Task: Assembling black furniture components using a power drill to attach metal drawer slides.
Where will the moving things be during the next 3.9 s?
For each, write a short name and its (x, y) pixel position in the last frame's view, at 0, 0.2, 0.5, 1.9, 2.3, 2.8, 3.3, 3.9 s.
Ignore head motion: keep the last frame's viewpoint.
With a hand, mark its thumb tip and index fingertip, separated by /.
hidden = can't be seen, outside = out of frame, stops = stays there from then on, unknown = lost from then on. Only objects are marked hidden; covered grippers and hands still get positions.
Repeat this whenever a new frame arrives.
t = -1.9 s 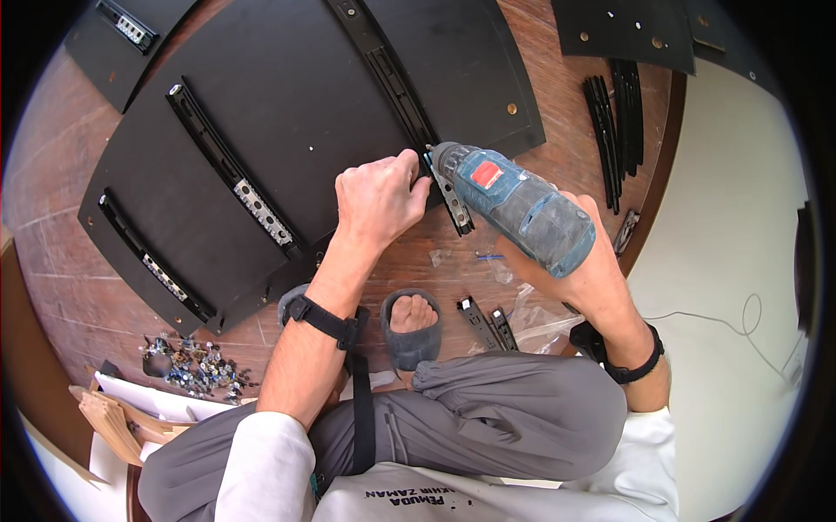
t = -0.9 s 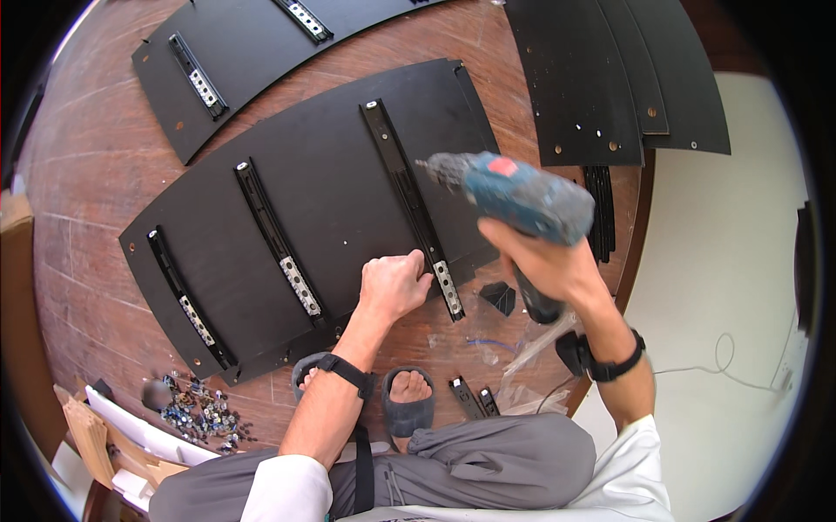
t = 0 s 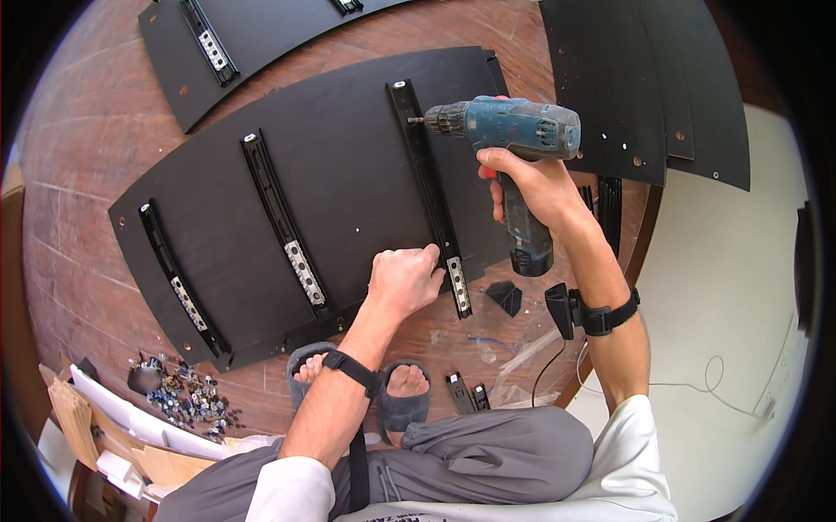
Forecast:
blue cordless drill: (517, 133) (511, 122) (473, 100) (477, 92) (477, 89) (532, 273) (532, 278) (518, 282)
right hand: (483, 157)/(488, 171) (478, 141)/(484, 154) (469, 144)/(479, 155) (478, 146)/(481, 160) (474, 142)/(484, 158) (511, 309)/(515, 281) (511, 308)/(514, 291) (505, 307)/(514, 295)

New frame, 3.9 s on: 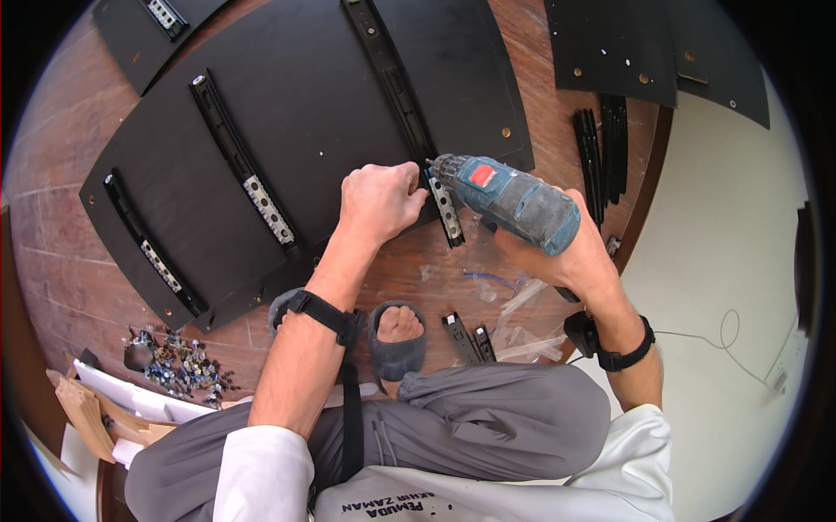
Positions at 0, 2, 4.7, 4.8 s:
blue cordless drill: (512, 202) (516, 283) (529, 287) (529, 287)
black panel with three drawer slides: (298, 141) (298, 141) (10, 294) (15, 310)
black metal drawer slide: (405, 111) (395, 85) (180, 147) (174, 164)
left hand: (419, 193)/(404, 192) (426, 177)/(391, 171) unknown
right hand: (499, 232)/(509, 218) (507, 293)/(527, 278) (399, 135)/(354, 160) (386, 140)/(351, 162)

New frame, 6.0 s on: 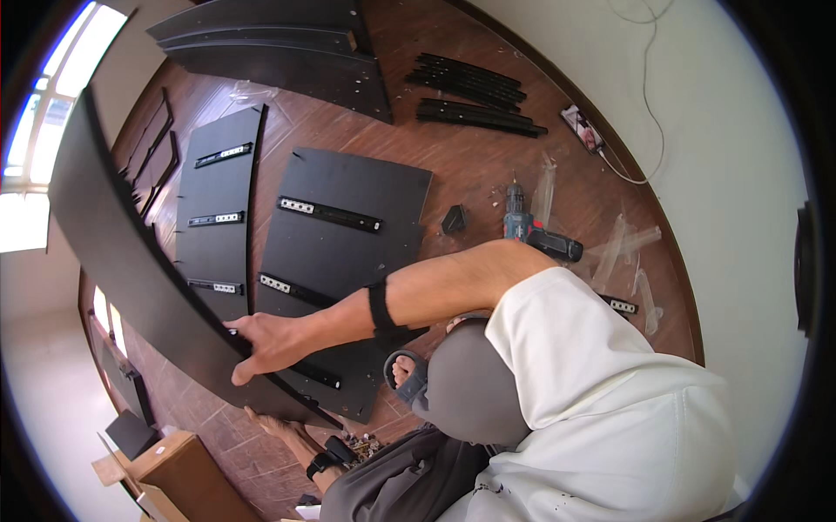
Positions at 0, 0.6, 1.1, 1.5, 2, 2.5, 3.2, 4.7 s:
black panel with three drawer slides: (146, 290) (309, 269) (315, 278) (314, 281) (319, 289) (327, 290) (334, 277) (328, 282)
black metal drawer slide: (549, 307) (549, 307) (549, 307) (549, 307) (549, 307) (549, 307) (549, 307) (459, 261)
right hand: (240, 384)/(224, 353) (357, 367)/(346, 356) (361, 366)/(352, 358) (359, 363)/(350, 360) (377, 363)/(377, 366) (523, 227)/(521, 221) (568, 239)/(567, 234) (400, 231)/(408, 234)

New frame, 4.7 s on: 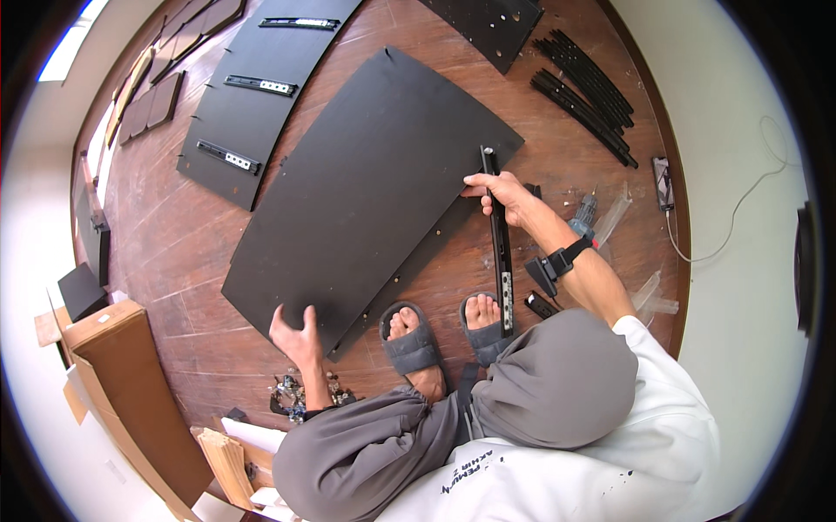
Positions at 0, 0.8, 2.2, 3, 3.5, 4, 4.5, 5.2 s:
black panel with three drawer slides: (363, 196) (339, 199) (264, 190) (241, 168) (245, 156) (239, 157) (230, 160) (279, 192)
black metal drawer slide: hidden hidden hidden hidden (289, 84) (280, 90) (270, 93) hidden
black metal drawer slide: (500, 238) (481, 212) (421, 136) (361, 147) (391, 170) (359, 180) (347, 183) (427, 177)
left hand: (308, 310)/(282, 310) (252, 358)/(262, 363) (185, 357)/(194, 370) (164, 359)/(165, 369) (163, 356)/(165, 369) (161, 362)/(159, 367) (155, 362)/(154, 371) (194, 367)/(201, 383)
right hand: (469, 180)/(473, 187) (454, 153)/(457, 165) (377, 88)/(386, 93) (327, 73)/(332, 69) (364, 98)/(369, 95) (337, 119)/(340, 113) (332, 115)/(336, 114) (410, 113)/(400, 98)

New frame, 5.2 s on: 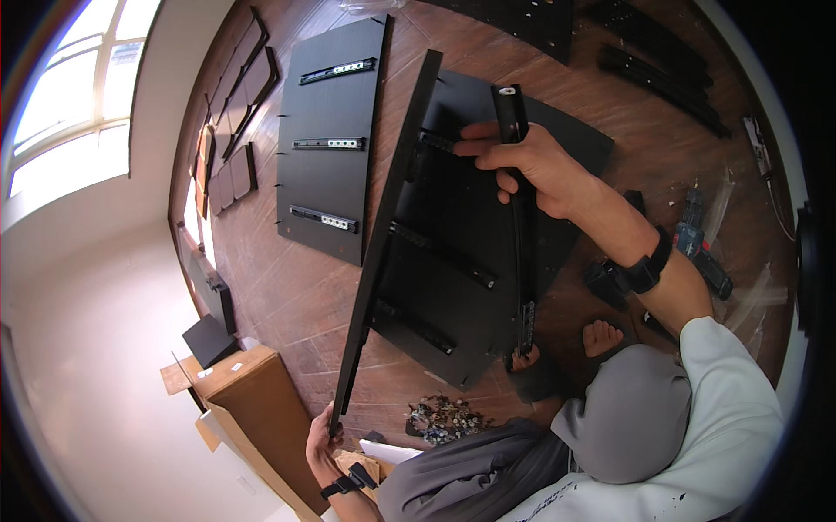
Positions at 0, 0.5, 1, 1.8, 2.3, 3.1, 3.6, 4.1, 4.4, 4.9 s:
blue cordless drill: (691, 238) (691, 238) (691, 238) (691, 238) (691, 238) (691, 238) (686, 247) (697, 221) (628, 166) (593, 220)
black panel with three drawer slides: (384, 235) (463, 231) stops
black metal drawer slide: (522, 215) (618, 264) (615, 260) (600, 235) (506, 209) (526, 206) (518, 202) stops
left hand: (329, 408)/(336, 420) (402, 395)/(405, 389) (412, 385)/(410, 381) (580, 282)/(569, 262) (523, 201)/(529, 208) (504, 201)/(514, 221) (281, 334)/(282, 330) (414, 449)/(411, 447) (445, 425)/(442, 426) (434, 417)/(432, 417)
right hand: (483, 162)/(468, 142) (581, 207)/(594, 203) (575, 197)/(587, 201) (530, 149)/(548, 163) (584, 251)/(583, 256) (605, 247)/(604, 234) (694, 269)/(699, 234) (644, 239)/(643, 210) (633, 235)/(629, 207) (624, 242)/(619, 219)

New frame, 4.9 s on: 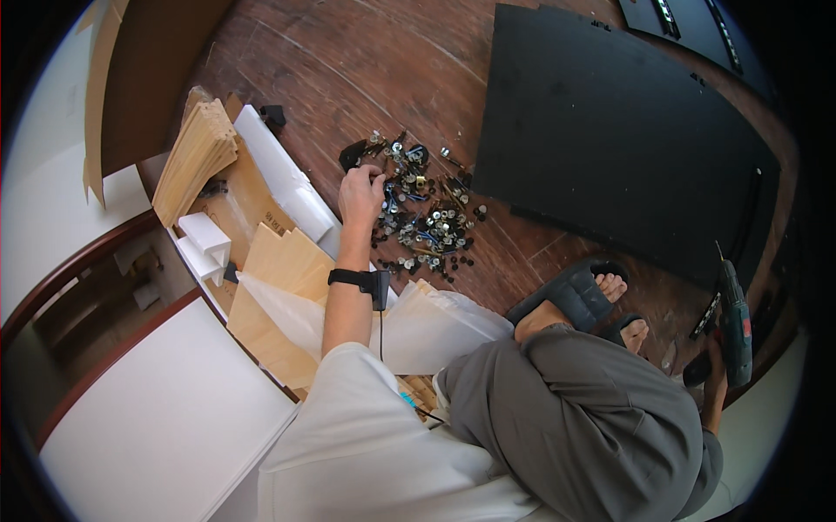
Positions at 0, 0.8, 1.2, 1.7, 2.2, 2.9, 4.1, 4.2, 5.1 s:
blue cordless drill: (735, 329) (729, 328) (726, 333) (724, 328) (732, 332) (760, 332) (756, 327) (757, 332) (747, 331)
left hand: (383, 177)/(378, 174) (328, 189)/(334, 190) (363, 184)/(355, 182) (367, 182)/(361, 176) (334, 182)/(339, 180) (354, 184)/(350, 183) (331, 169)/(338, 170) (334, 164)/(340, 169) (347, 139)/(347, 141)
right hand: (705, 339)/(710, 328) (704, 339)/(705, 336) (700, 344)/(702, 339) (700, 342)/(703, 335) (707, 346)/(707, 339) (736, 347)/(741, 330) (733, 340)/(731, 339) (734, 341)/(732, 342) (723, 344)/(723, 341)

